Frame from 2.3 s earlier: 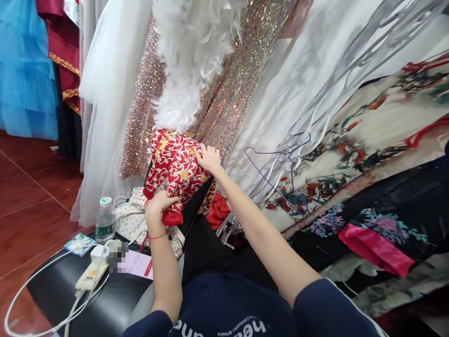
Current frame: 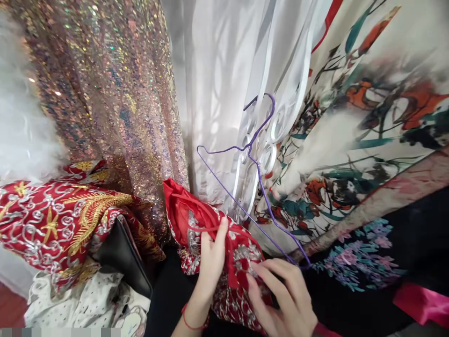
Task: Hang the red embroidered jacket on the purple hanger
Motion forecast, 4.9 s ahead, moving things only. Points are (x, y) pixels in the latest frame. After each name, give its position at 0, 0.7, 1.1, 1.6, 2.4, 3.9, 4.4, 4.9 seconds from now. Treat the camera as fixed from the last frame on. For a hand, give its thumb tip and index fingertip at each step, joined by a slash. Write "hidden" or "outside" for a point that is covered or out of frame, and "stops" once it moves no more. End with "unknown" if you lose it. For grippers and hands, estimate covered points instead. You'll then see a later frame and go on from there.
red embroidered skirt: (228, 255) (212, 237) (223, 253) (221, 268) (228, 255) (227, 254) (230, 250) (233, 247)
purple wire hanger: (247, 170) (247, 170) (247, 170) (247, 170) (248, 163) (236, 163) (242, 165) (252, 164)
left hand: (226, 218)/(227, 223) (209, 229)/(202, 231) (195, 227)/(199, 224) (225, 239)/(226, 227) (243, 213)/(247, 204) (221, 225)/(221, 204) (196, 238)/(197, 235) (182, 216)/(181, 220)
right hand: (254, 272)/(251, 262) (224, 254)/(236, 234) (260, 243)/(258, 241) (260, 244)/(254, 246) (284, 260)/(274, 252) (258, 199)/(253, 203) (277, 211)/(271, 208) (288, 207)/(287, 211)

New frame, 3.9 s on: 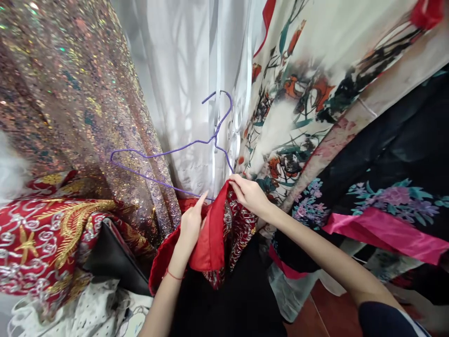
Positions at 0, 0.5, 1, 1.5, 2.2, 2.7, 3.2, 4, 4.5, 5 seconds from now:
red embroidered skirt: (216, 239) (223, 237) (222, 233) (213, 225) (219, 221) (217, 221) (214, 221) (212, 212) (209, 214) (211, 208)
purple wire hanger: (207, 154) (212, 155) (220, 152) (221, 152) (223, 153) (223, 153) (224, 152) (226, 142) (225, 140) (226, 131)
left hand: (205, 212)/(202, 194) (185, 229)/(186, 227) (168, 213)/(168, 217) (127, 171)/(129, 182) (157, 182)/(160, 196) (150, 191)/(152, 201) unknown
right hand: (230, 182)/(227, 186) (245, 188)/(241, 188) (253, 183)/(254, 187) (259, 185)/(259, 187) (269, 179)/(264, 179) (254, 200)/(243, 196) (253, 200)/(238, 205) (210, 173)/(210, 168) (191, 163)/(190, 165) (185, 156)/(189, 154)

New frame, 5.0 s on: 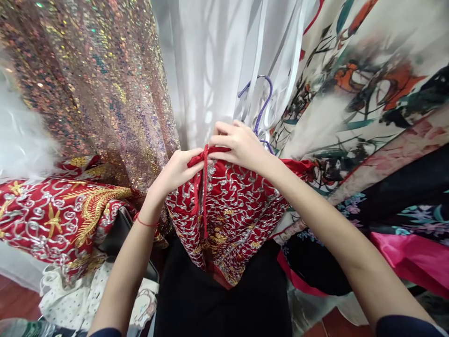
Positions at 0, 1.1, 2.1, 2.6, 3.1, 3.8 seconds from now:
red embroidered skirt: (230, 211) (233, 203) (239, 205) (240, 206) (241, 207) (233, 213)
purple wire hanger: (258, 126) (254, 145) stops
left hand: (210, 166)/(211, 163) (208, 166)/(210, 169) (200, 182)/(194, 163) (200, 226)/(201, 230) (205, 233)/(209, 233) (189, 158)/(183, 165)
right hand: (207, 151)/(212, 149) (197, 220)/(198, 221) (201, 216)/(201, 221) (201, 220)/(201, 222) (204, 191)/(202, 198) (314, 178)/(317, 176)

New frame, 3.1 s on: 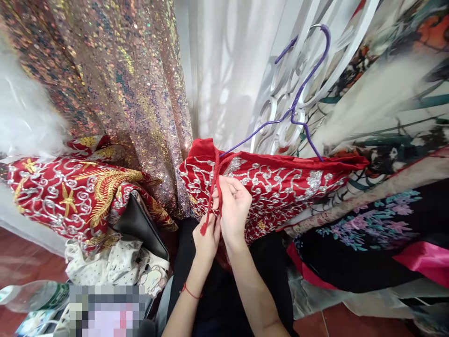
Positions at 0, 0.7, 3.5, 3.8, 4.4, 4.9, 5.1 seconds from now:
red embroidered skirt: (258, 197) (250, 202) (255, 200) (256, 201) (257, 202) (260, 203) (265, 208)
purple wire hanger: (289, 124) (285, 125) (278, 126) stops
left hand: (216, 220)/(219, 220) (204, 139)/(196, 148) (206, 182)/(203, 189) (208, 185)/(207, 187) (206, 190)/(210, 186) (211, 199)/(211, 197) (220, 207)/(220, 202)
right hand: (220, 177)/(218, 185) (352, 168)/(354, 167) unknown

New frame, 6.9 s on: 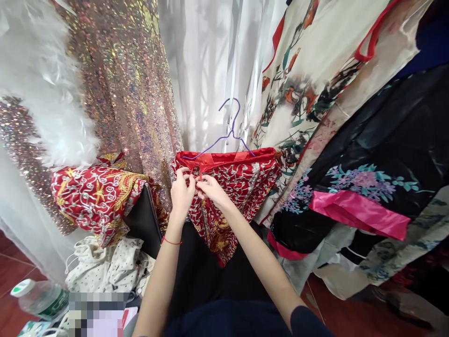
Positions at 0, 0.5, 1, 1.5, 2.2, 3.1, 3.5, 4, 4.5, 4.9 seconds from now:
left hand: (192, 176)/(190, 171) (194, 179)/(191, 173) (202, 179)/(200, 181) (170, 177)/(177, 185) (199, 174)/(200, 179) (188, 168)/(191, 169) (201, 165)/(203, 167) (200, 173)/(201, 175) (194, 166)/(193, 171) (188, 162)/(188, 165)
right hand: (194, 183)/(198, 179) (200, 180)/(198, 176) (200, 180)/(204, 181) (206, 170)/(208, 173) (206, 174)/(206, 182) (205, 171)/(203, 170) (206, 159)/(200, 158) (199, 169)/(195, 171) (205, 168)/(202, 170) (209, 160)/(206, 161)

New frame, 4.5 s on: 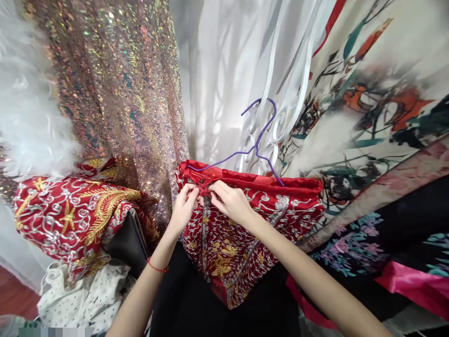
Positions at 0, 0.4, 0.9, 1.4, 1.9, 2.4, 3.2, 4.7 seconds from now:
red embroidered skirt: (242, 232) (241, 231) (242, 230) (244, 227) (244, 224) (245, 221) (241, 227) (237, 248)
red and gold embroidered jacket: (76, 217) (76, 217) (76, 217) (76, 217) (76, 217) (76, 217) (76, 217) (46, 239)
left hand: (199, 189)/(197, 194) (192, 181)/(191, 184) (182, 175)/(182, 181) (185, 175)/(183, 178) (183, 176)/(192, 165) (189, 166)/(188, 163) (196, 176)/(198, 177) (63, 307)/(42, 262)
right hand: (213, 193)/(208, 193) (220, 183)/(216, 183) (218, 181)/(221, 183) (224, 186)/(231, 196) (258, 192)/(259, 189) (302, 186)/(303, 187) (297, 187)/(301, 203) (64, 225)/(59, 222)

